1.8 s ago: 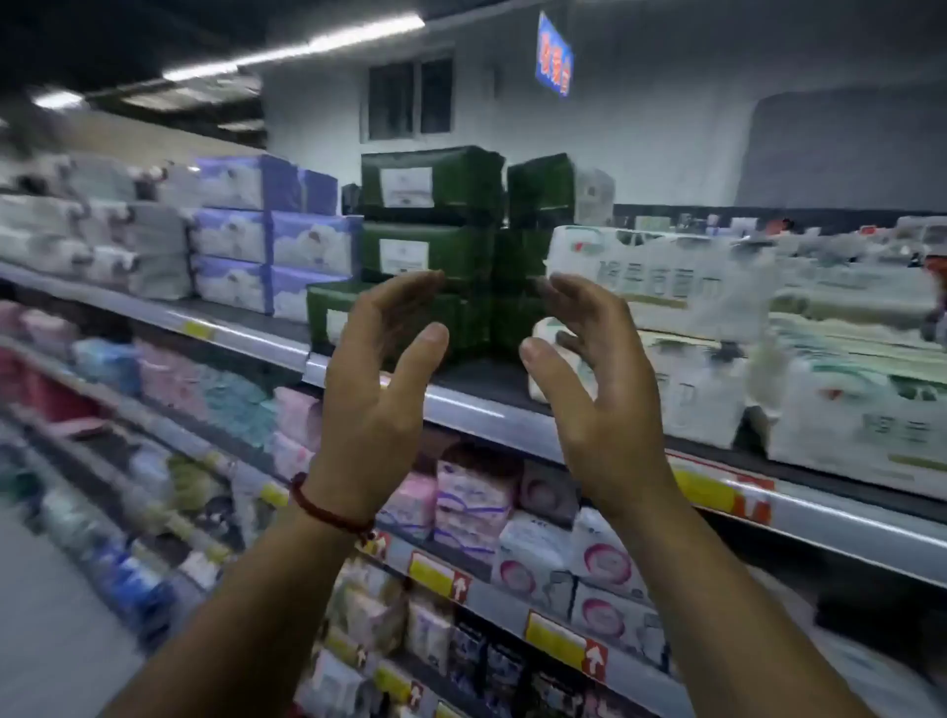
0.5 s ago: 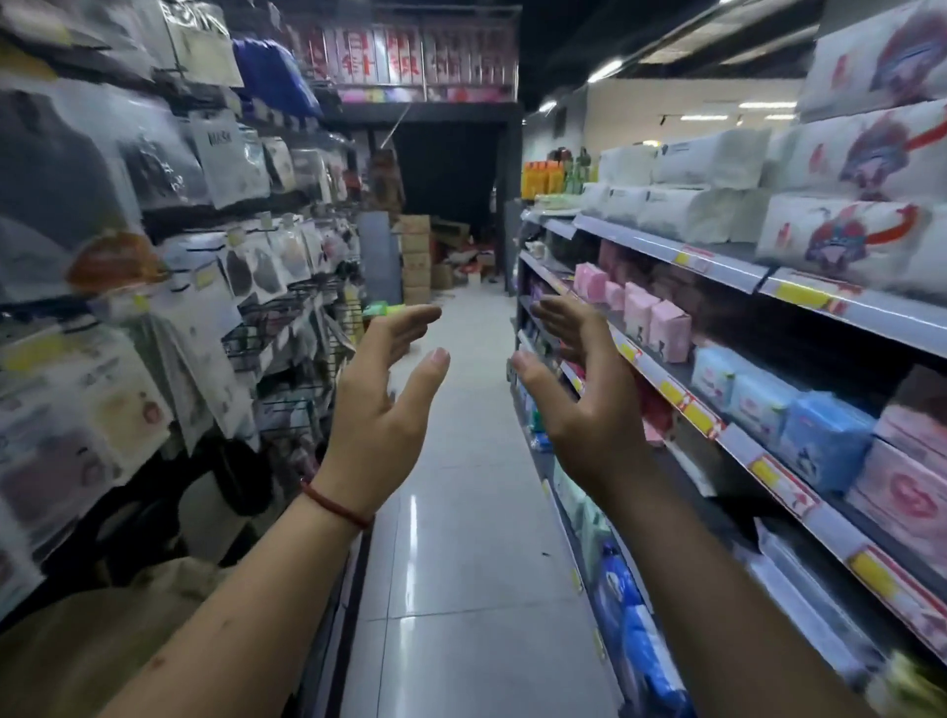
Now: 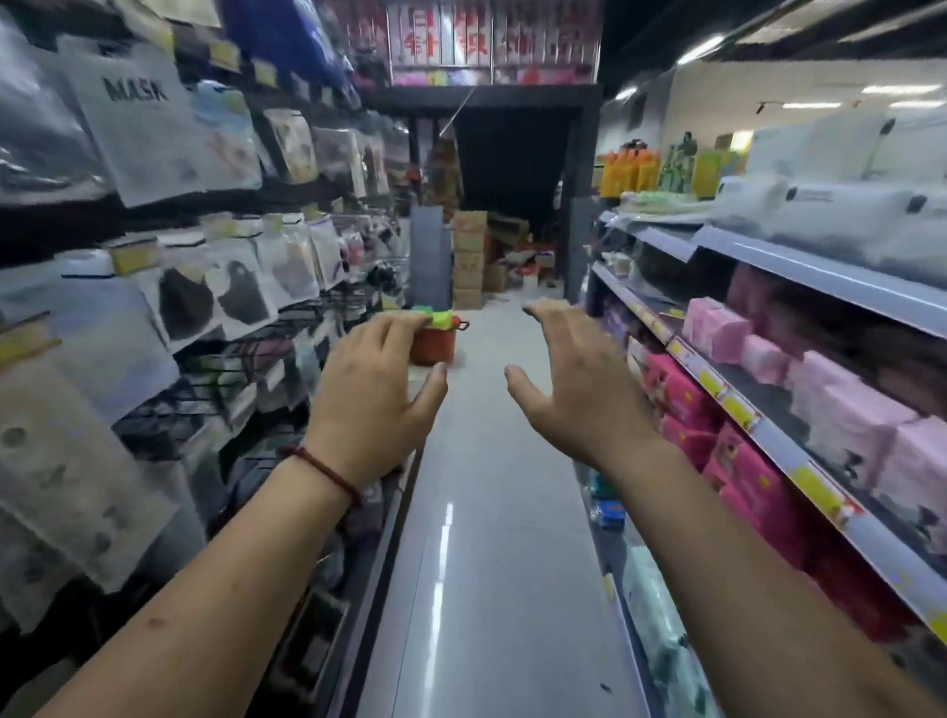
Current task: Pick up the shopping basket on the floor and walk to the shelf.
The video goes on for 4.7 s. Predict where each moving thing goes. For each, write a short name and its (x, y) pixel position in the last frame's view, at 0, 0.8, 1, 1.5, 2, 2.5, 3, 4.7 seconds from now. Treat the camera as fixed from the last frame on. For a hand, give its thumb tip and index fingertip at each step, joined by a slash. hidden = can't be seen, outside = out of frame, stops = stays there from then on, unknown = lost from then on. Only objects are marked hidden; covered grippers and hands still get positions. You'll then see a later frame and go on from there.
red shopping basket: (434, 342) (434, 342) (434, 342) (434, 342) (434, 342) (434, 342) (434, 342) (430, 315)
green pocket tissue pack with white label: (420, 312) (420, 312) (420, 312) (420, 312) (420, 312) (420, 312) (420, 312) (414, 289)
left hand: (438, 367)/(425, 326) (474, 249)/(465, 242) (472, 243)/(465, 234) (455, 246)/(450, 243) (453, 245)/(448, 243) (435, 259)/(431, 259) (428, 274)/(425, 278) unknown
right hand: (512, 369)/(528, 316) (499, 255)/(506, 241) (495, 243)/(500, 232) (478, 241)/(483, 236) (472, 247)/(475, 244) (454, 262)/(458, 263) (453, 281)/(459, 285) (454, 292)/(454, 294)

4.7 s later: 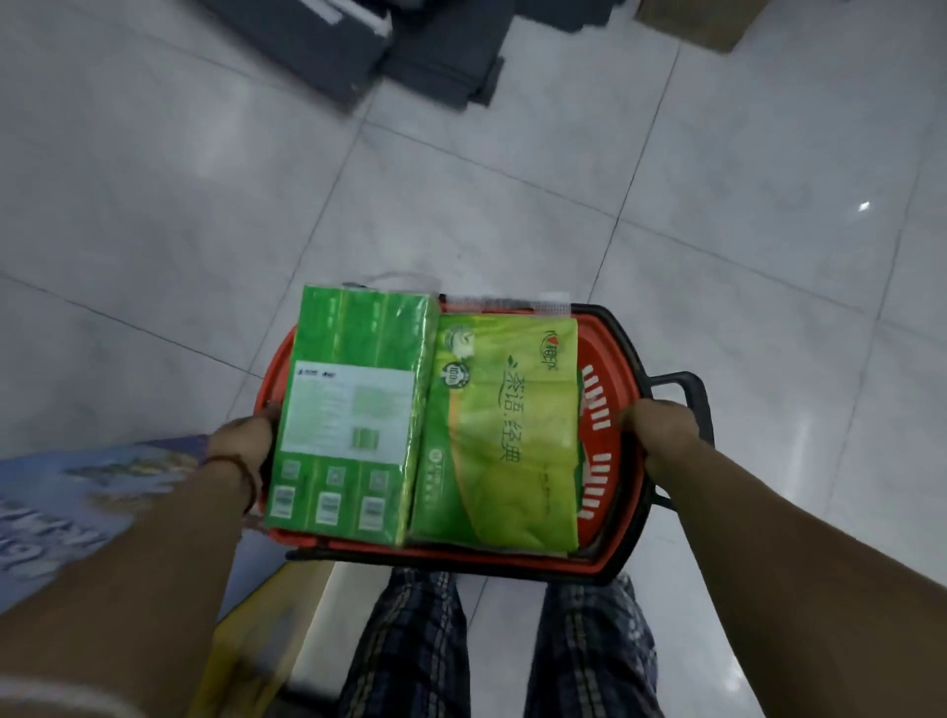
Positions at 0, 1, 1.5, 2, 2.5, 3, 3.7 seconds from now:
red shopping basket: (456, 438) outside outside outside outside hidden hidden
green pocket tissue pack with white label: (352, 413) outside outside hidden hidden hidden hidden
lime green tissue pack with handle: (500, 431) outside outside outside hidden hidden hidden
right hand: (621, 428)/(618, 416) outside outside unknown

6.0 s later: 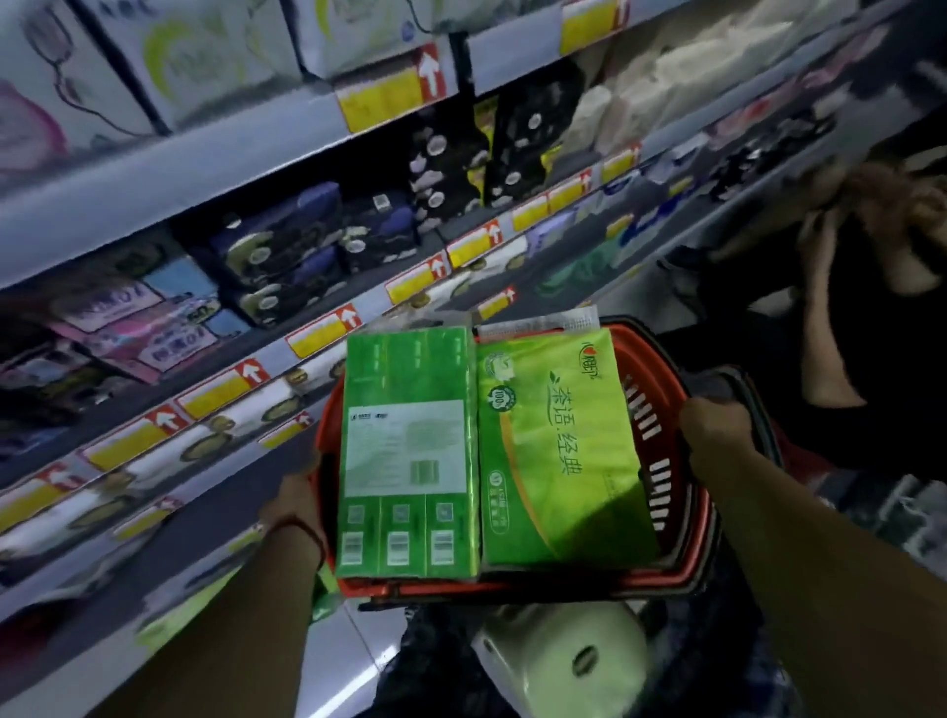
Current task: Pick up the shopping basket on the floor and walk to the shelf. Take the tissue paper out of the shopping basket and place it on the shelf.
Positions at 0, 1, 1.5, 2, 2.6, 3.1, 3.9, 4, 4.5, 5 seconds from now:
red shopping basket: hidden hidden (485, 484) (506, 509) (520, 519) stops
green pocket tissue pack with white label: hidden hidden (416, 489) (426, 503) (441, 511) (444, 509) (439, 501) (442, 493) (441, 462) (442, 455)
lime green tissue pack with handle: hidden hidden (498, 444) (511, 468) (519, 481) stops

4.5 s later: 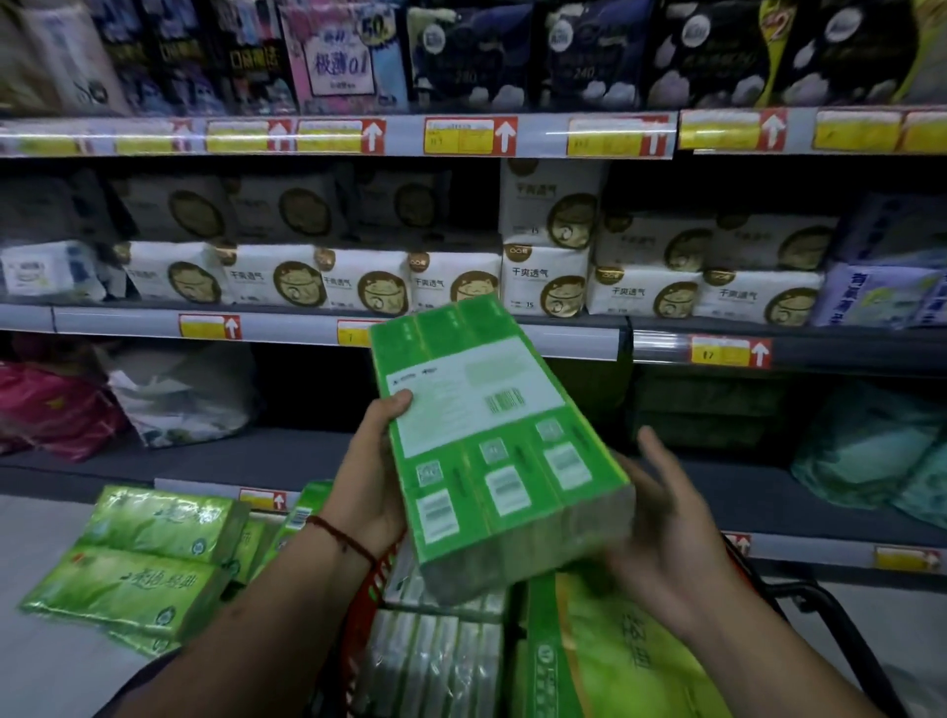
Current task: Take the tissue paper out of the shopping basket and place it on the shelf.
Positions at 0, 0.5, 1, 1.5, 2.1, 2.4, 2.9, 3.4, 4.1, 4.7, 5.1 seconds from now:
green pocket tissue pack with white label: (493, 437) (502, 425) (568, 462) (516, 460) (416, 418) (398, 410) (529, 427) (556, 487) (564, 484) (593, 466) (712, 442)
left hand: (417, 402)/(453, 399) (430, 407)/(462, 416) (426, 404)/(462, 419) (412, 415)/(447, 436) (408, 409)/(348, 399) (393, 395)/(322, 397) (548, 500)/(485, 399) (556, 487)/(538, 403) (451, 428)/(474, 463) (484, 429)/(488, 447) (603, 389)/(606, 404)
right hand: (619, 432)/(573, 443) (597, 441)/(579, 443) (709, 395)/(642, 419) (633, 446)/(598, 444) (531, 498)/(544, 477) (530, 483)/(537, 453) (570, 444)/(548, 452) (641, 423)/(620, 449) (698, 503)/(670, 472) (705, 436)/(700, 463) (815, 407)/(815, 427)

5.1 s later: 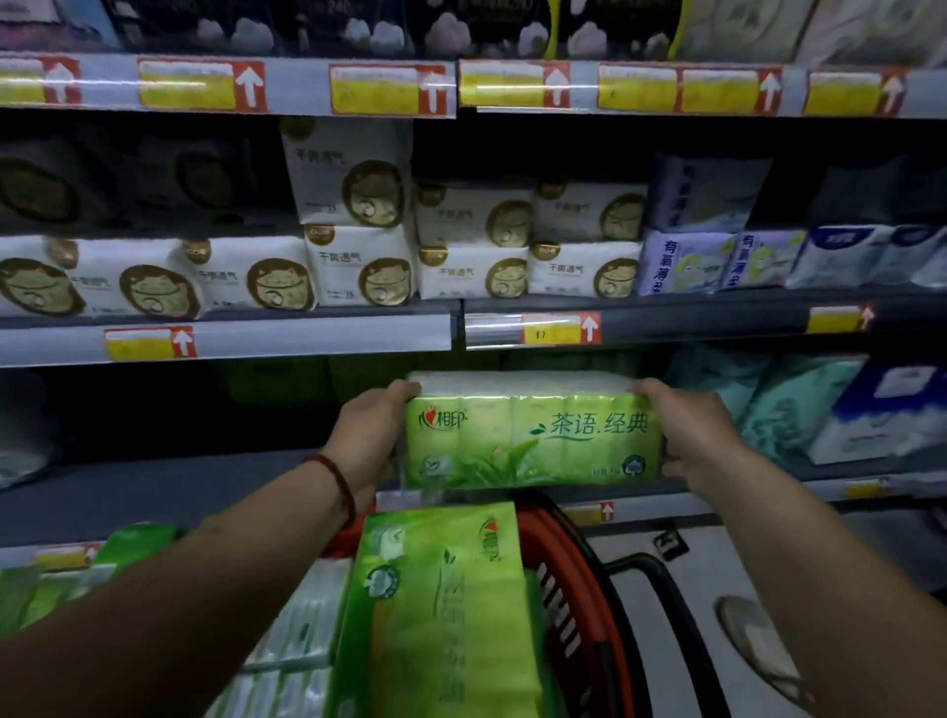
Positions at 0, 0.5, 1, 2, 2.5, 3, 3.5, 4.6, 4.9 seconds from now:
green pocket tissue pack with white label: (533, 432) (608, 425) (588, 448) (583, 434) (584, 433) (570, 452) stops
lime green tissue pack with handle: (441, 614) (441, 614) (441, 614) (441, 614) (441, 614) (441, 614) (493, 647) (449, 531) (439, 496)
left hand: (420, 387)/(425, 403) (524, 407)/(527, 412) (521, 461)/(515, 452) (544, 464)/(517, 448) (521, 447)/(528, 450) (466, 456)/(471, 451) (375, 591)/(375, 605) (338, 470)/(337, 457) (320, 480)/(318, 436)
right hand: (630, 383)/(631, 403) (672, 396)/(671, 410) (656, 443)/(661, 445) (637, 440)/(656, 444) (624, 437)/(649, 440) (522, 459)/(544, 431) (471, 563)/(484, 541) (436, 475)/(467, 413) (437, 458)/(461, 396)

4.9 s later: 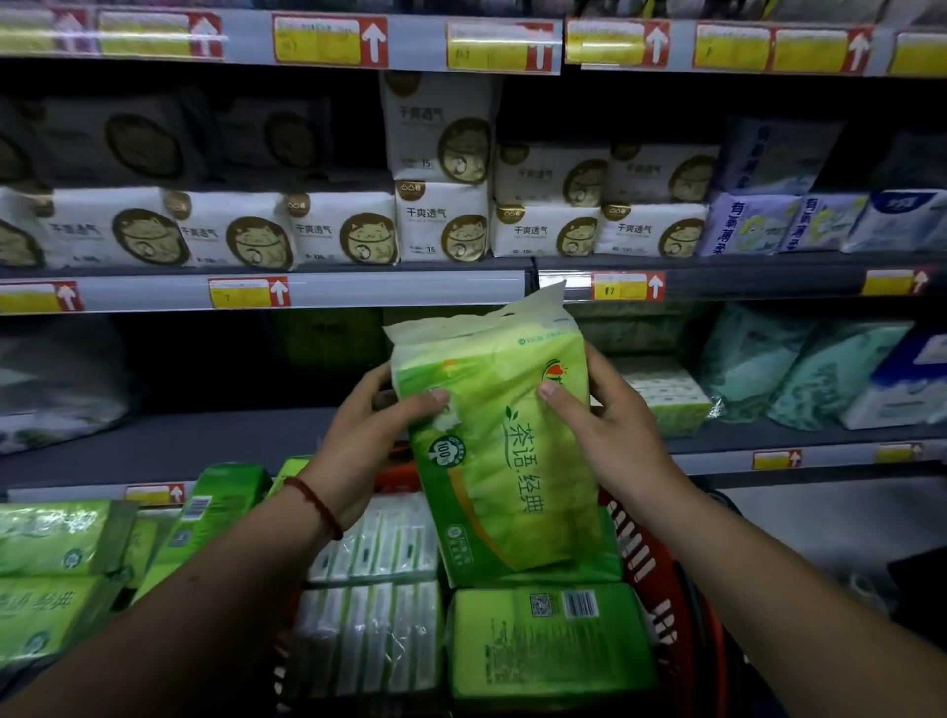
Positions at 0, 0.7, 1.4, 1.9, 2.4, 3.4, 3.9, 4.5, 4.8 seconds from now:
lime green tissue pack with handle: (500, 444) (500, 439) (494, 424) (527, 436) (518, 421) (505, 369) (500, 340) (524, 383) (517, 399)
left hand: (447, 400)/(428, 369) (476, 454)/(466, 438) (487, 433)/(460, 404) (539, 521)/(523, 407) (573, 545)/(575, 417) (430, 329)/(446, 320) (420, 340)/(405, 345) (465, 389)/(457, 384) (474, 364)/(468, 380)
right hand: (545, 385)/(561, 334) (514, 450)/(555, 388) (545, 373)/(527, 379) (527, 382)/(574, 377) (528, 398)/(574, 380) (553, 357)/(564, 318) (560, 351)/(539, 327) (572, 391)/(557, 373) (553, 367)/(547, 369)

